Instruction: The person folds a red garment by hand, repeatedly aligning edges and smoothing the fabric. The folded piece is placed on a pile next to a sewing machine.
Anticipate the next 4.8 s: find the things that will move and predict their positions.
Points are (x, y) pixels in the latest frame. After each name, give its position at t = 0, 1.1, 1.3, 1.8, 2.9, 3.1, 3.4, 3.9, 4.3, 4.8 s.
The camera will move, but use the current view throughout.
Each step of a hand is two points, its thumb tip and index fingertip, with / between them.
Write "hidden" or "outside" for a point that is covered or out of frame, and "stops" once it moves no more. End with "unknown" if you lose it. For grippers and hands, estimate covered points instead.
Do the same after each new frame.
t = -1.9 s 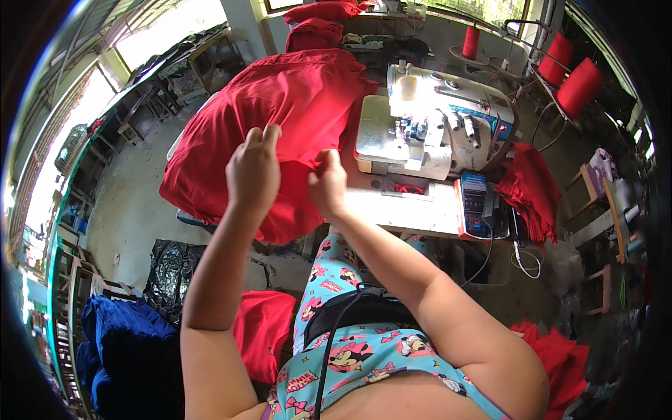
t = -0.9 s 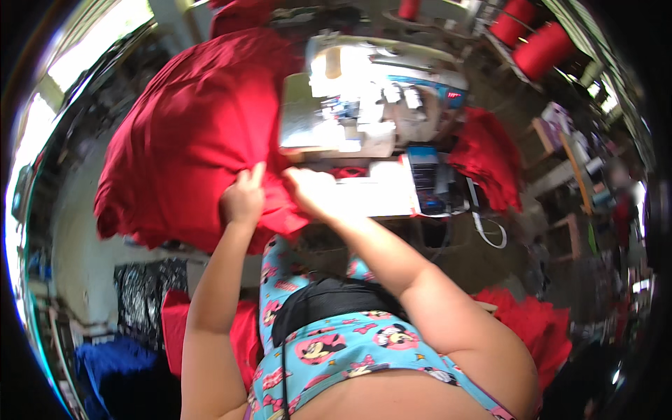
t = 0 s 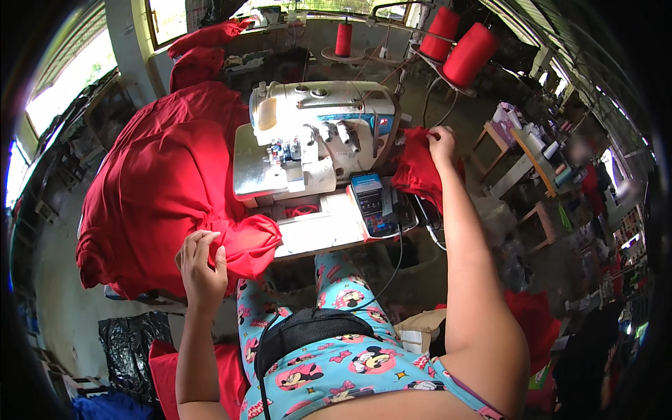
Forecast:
large red shirt: (173, 205) (166, 219) (166, 219) (157, 211) (159, 213) (158, 211) (160, 213) (158, 220) (150, 228) (151, 214)
small red fabric sleeve piece: (420, 163) (248, 317) (243, 277) (261, 271) (263, 269) (263, 269) (240, 275) (243, 282) (243, 276) (231, 277)
left hand: (222, 250)/(218, 235) (225, 265)/(237, 264) (213, 286)/(222, 284) (229, 249)/(223, 250) (235, 242)/(225, 244) (234, 243)/(226, 243) (205, 239)/(203, 231) (206, 275)/(198, 270) (209, 266)/(203, 270) (182, 256)/(185, 254)
right hand: (430, 135)/(432, 132) (250, 298)/(253, 275) (264, 300)/(260, 279) (271, 247)/(277, 241) (243, 240)/(248, 236) (242, 239)/(247, 235) (224, 247)/(225, 235) (205, 266)/(199, 259) (214, 249)/(206, 242) (202, 241)/(201, 232)

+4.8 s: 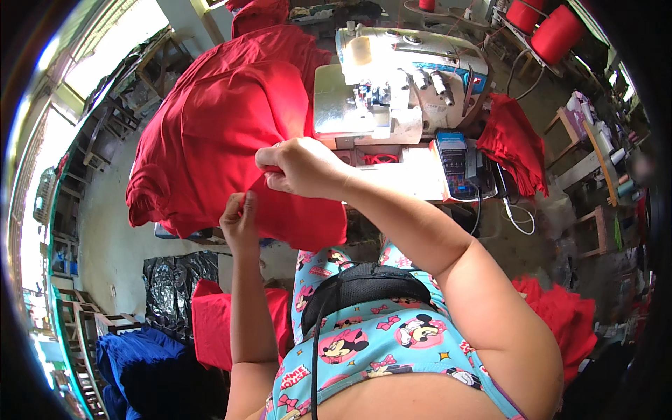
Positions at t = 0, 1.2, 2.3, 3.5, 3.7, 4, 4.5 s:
large red shirt: (220, 145) (250, 116) (262, 131) (242, 123) (243, 122) (236, 133) (228, 136)
small red fabric sleeve piece: (302, 217) (335, 152) (342, 129) (347, 121) (355, 118) (330, 119) (330, 133)
left hand: (249, 191)/(253, 190) (351, 101)/(349, 94) (325, 140)/(335, 130) (342, 118)/(341, 110) (349, 111)/(345, 106) (370, 163)/(365, 159) (328, 165)/(324, 144)
right hand: (276, 176)/(277, 167) (367, 123)/(369, 131) (373, 157)/(363, 145) (387, 115)/(378, 104) (363, 110)/(356, 104) (366, 97)/(358, 95) (380, 163)/(369, 145)

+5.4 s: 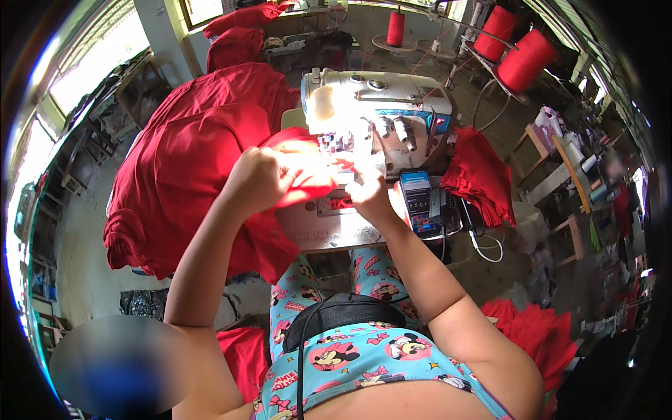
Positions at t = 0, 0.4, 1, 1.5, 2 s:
small red fabric sleeve piece: (304, 168) (293, 173) (283, 167) (306, 211) (325, 196)
left hand: (289, 175)/(280, 176) (269, 162)/(267, 162) (279, 176)/(255, 142) (272, 137)/(283, 130) (266, 197)/(263, 189)
right hand: (350, 183)/(339, 167) (352, 193)/(342, 166) (282, 174)/(279, 154) (299, 198)/(306, 203) (308, 177)/(320, 185)

